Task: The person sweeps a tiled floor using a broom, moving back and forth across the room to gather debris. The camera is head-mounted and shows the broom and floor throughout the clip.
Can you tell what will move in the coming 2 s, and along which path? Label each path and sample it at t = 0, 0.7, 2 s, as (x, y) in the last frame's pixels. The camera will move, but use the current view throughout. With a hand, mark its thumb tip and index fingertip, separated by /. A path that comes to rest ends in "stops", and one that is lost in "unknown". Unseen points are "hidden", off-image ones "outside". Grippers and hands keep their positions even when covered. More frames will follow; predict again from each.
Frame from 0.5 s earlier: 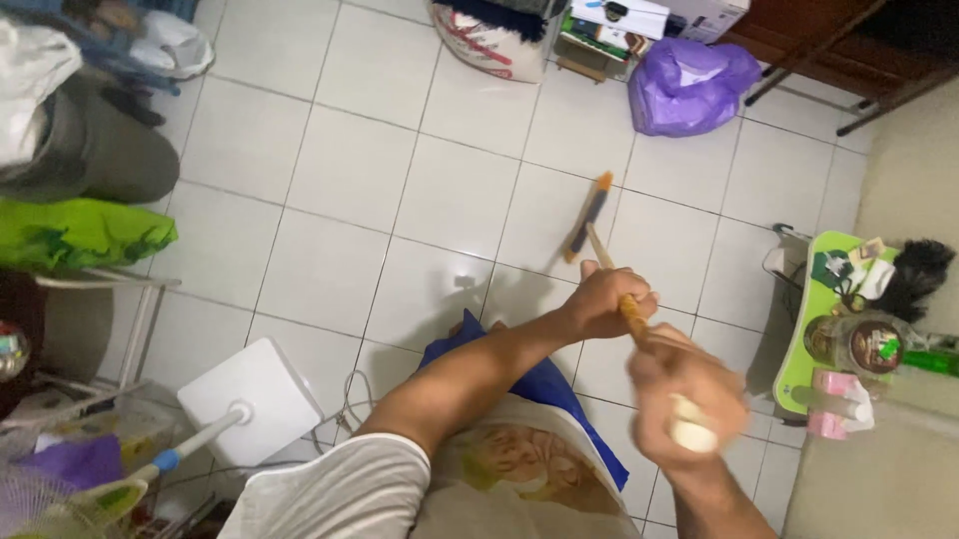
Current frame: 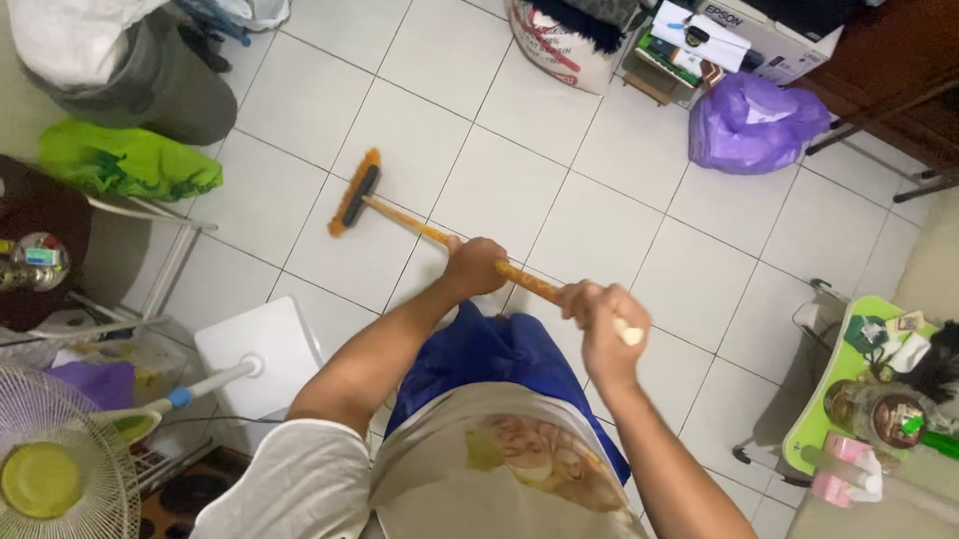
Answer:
orange-handled broom: (450, 243) (450, 305) (181, 311)
left hand: (502, 274)/(498, 273) (543, 318)/(543, 330) (267, 293)/(249, 292)
right hand: (595, 288)/(593, 329) (570, 375)/(573, 422) (219, 320)/(240, 338)

